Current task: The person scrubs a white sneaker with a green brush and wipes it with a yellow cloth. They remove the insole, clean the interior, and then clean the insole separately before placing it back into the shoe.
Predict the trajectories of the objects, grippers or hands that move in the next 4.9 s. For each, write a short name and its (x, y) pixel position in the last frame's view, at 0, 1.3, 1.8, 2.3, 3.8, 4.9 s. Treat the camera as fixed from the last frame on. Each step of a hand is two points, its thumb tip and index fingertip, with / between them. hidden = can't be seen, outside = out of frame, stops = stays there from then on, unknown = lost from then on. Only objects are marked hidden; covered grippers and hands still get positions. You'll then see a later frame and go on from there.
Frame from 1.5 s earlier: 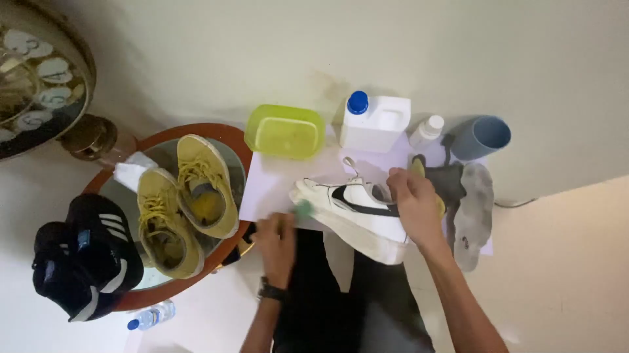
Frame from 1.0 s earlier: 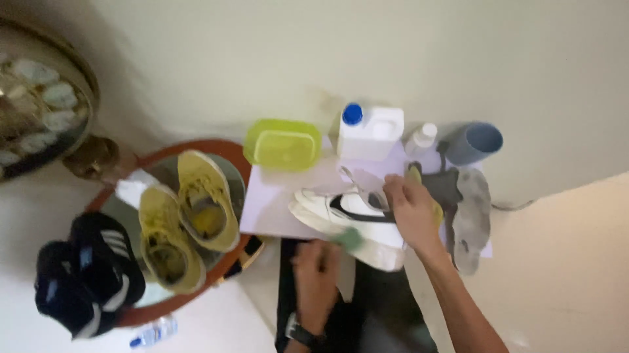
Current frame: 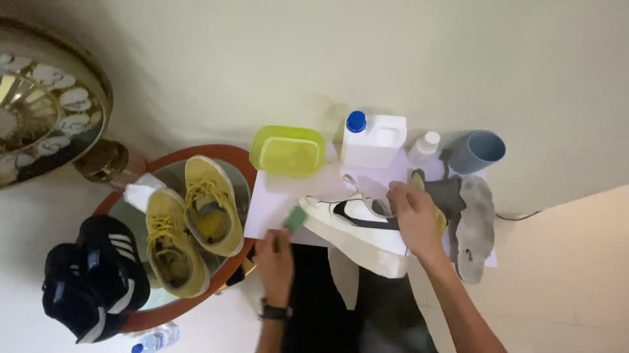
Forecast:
white sneaker with black swoosh: (360, 230) (358, 228) (367, 226) (361, 229) (360, 187) (353, 176)
green scrub brush: (291, 223) (275, 210) (292, 230) (369, 268) (276, 155) (292, 137)
left hand: (284, 232)/(286, 239) (263, 213)/(270, 229) (286, 235)/(288, 234) (365, 255)/(346, 263) (271, 164)/(265, 160) (283, 141)/(283, 139)
right hand: (397, 186)/(405, 211) (411, 203)/(406, 219) (403, 174)/(409, 195) (387, 171)/(377, 185) (376, 143)/(358, 137) (381, 128)/(358, 135)

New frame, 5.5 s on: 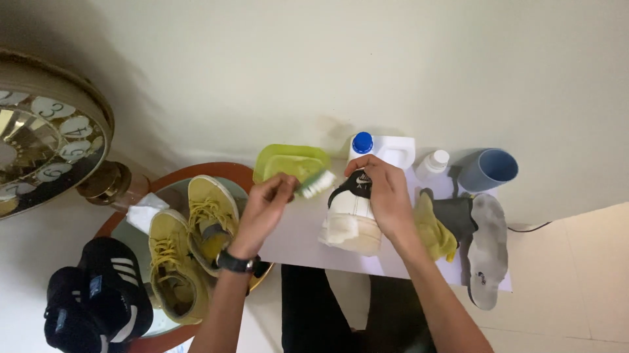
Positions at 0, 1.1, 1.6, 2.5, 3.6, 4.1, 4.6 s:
white sneaker with black swoosh: (352, 216) (351, 212) (349, 214) (348, 203) (338, 208) (338, 210) (337, 223)
green scrub brush: (310, 184) (320, 205) (332, 209) (340, 213) (326, 221) (340, 244) (312, 204)
left hand: (291, 177)/(302, 189) (304, 183)/(306, 211) (316, 186)/(308, 212) (324, 186)/(314, 206) (301, 197)/(306, 199) (283, 148)/(264, 172) (307, 179)/(295, 194)
right hand: (371, 171)/(343, 176) (371, 155)/(345, 162) (373, 152)/(346, 159) (373, 151)/(348, 154) (334, 154)/(327, 165) (331, 172)/(327, 174) (341, 168)/(336, 169)

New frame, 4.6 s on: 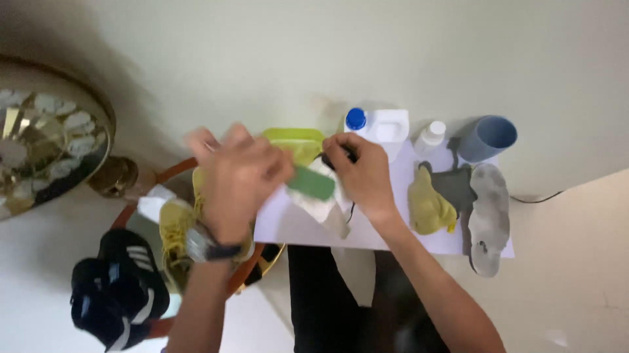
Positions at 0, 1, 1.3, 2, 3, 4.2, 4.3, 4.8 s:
white sneaker with black swoosh: (328, 198) (353, 195) (356, 199) (352, 200) (343, 195) (366, 215) stops
green scrub brush: (303, 180) (326, 198) (327, 209) (344, 216) (308, 190) (348, 229) (319, 192) (339, 218)
left hand: (296, 156)/(285, 171) (307, 186)/(315, 206) (311, 193)/(296, 220) (340, 191)/(324, 209) (306, 183)/(300, 182) (338, 207)/(337, 211) (324, 197)/(318, 202) (338, 203)/(332, 211)
right hand: (330, 144)/(325, 146) (371, 145)/(356, 153) (374, 143)/(364, 158) (352, 152)/(341, 158) (336, 168)/(336, 145) (361, 175)/(368, 151) (361, 174)/(369, 149) (365, 171)/(375, 152)

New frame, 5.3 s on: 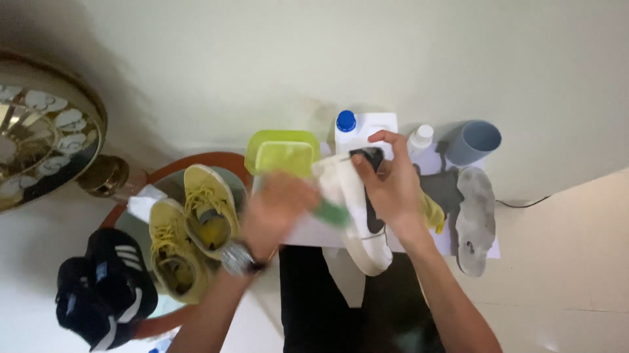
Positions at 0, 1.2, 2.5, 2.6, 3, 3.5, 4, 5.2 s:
white sneaker with black swoosh: (356, 208) (406, 179) (441, 235) (440, 231) (434, 241) (398, 254) (378, 249) (338, 220)
green scrub brush: (326, 211) (276, 154) (280, 158) stops
yellow and dark grey cloth: (436, 199) (436, 199) (328, 216) (341, 218) (332, 219) (341, 215) (322, 244) (298, 222)
left hand: (318, 196)/(315, 203) (282, 171)/(265, 159) (281, 236)/(285, 222) (292, 239)/(303, 227) (314, 248)/(321, 229) (329, 248)/(331, 224) (309, 253)/(318, 234) (279, 252)/(291, 235)
right hand: (359, 156)/(371, 141) (460, 144)/(471, 139) (452, 187)/(461, 180) (447, 189)/(455, 182) (445, 198)/(451, 189) (436, 216)/(437, 208) (418, 212)/(416, 217) (348, 179)/(347, 184)

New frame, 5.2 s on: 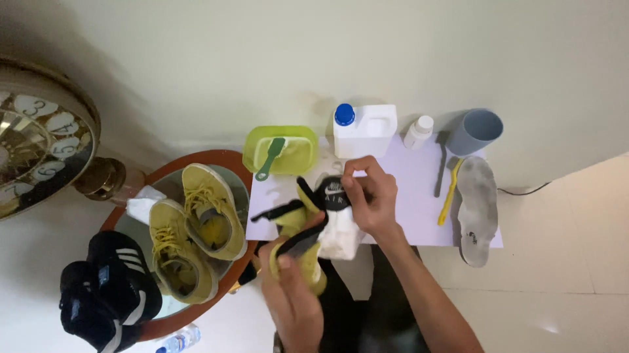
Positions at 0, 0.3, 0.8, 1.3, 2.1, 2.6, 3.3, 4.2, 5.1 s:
white sneaker with black swoosh: (339, 218) (330, 194) (358, 187) (390, 158) (400, 166) (395, 163) (383, 178) (368, 171) (359, 211)
yellow and dark grey cloth: (297, 235) (293, 193) (349, 137) (371, 168) (340, 206) (400, 169) (348, 169) (411, 223) (334, 191)
left hand: (280, 253)/(291, 235) (308, 222)/(307, 193) (341, 176)/(349, 160) (357, 210)/(360, 203) (266, 188)/(291, 171) (305, 170)/(310, 140) (296, 163)/(276, 139) (395, 236)/(388, 203) (356, 179)/(342, 182)
right hand: (347, 176)/(347, 180) (342, 152)/(344, 155) (375, 129)/(369, 115) (410, 134)/(403, 115) (446, 137)/(434, 129) (415, 160)/(416, 146) (430, 173)/(427, 161) (434, 165)/(407, 154) (390, 178)/(399, 191)

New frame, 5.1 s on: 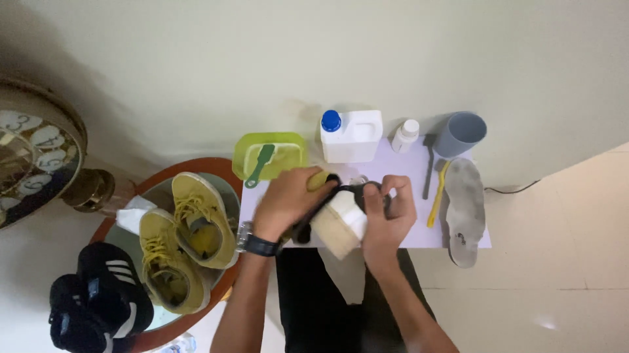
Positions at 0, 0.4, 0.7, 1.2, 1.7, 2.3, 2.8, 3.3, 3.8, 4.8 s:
white sneaker with black swoosh: (344, 218) (381, 221) (379, 219) (383, 225) (443, 252) (480, 268) (358, 193) (341, 185) (340, 201) (345, 219)
green scrub brush: (259, 165) (259, 165) (259, 165) (259, 165) (259, 165) (259, 165) (251, 163) (252, 157) (237, 173) (244, 169)
yellow and dark grey cloth: (313, 201) (325, 224) (339, 230) (321, 226) (318, 211) (394, 188) stops
left hand: (341, 185)/(328, 189) (329, 196)/(330, 189) (345, 229)/(341, 219) (323, 224)/(321, 216) (315, 207)/(309, 189) (368, 179)/(369, 169) (252, 178)/(242, 166) (248, 164)/(245, 164) (236, 179)/(234, 179) (239, 180)/(243, 183)
right hand: (373, 185)/(383, 196) (416, 171)/(412, 177) (420, 182)/(411, 184) (434, 198)/(426, 195) (501, 254)/(489, 239) (591, 250)/(574, 243) (379, 171)/(402, 143) (345, 204)/(374, 158) (343, 172)/(350, 185) (318, 178)/(338, 199)

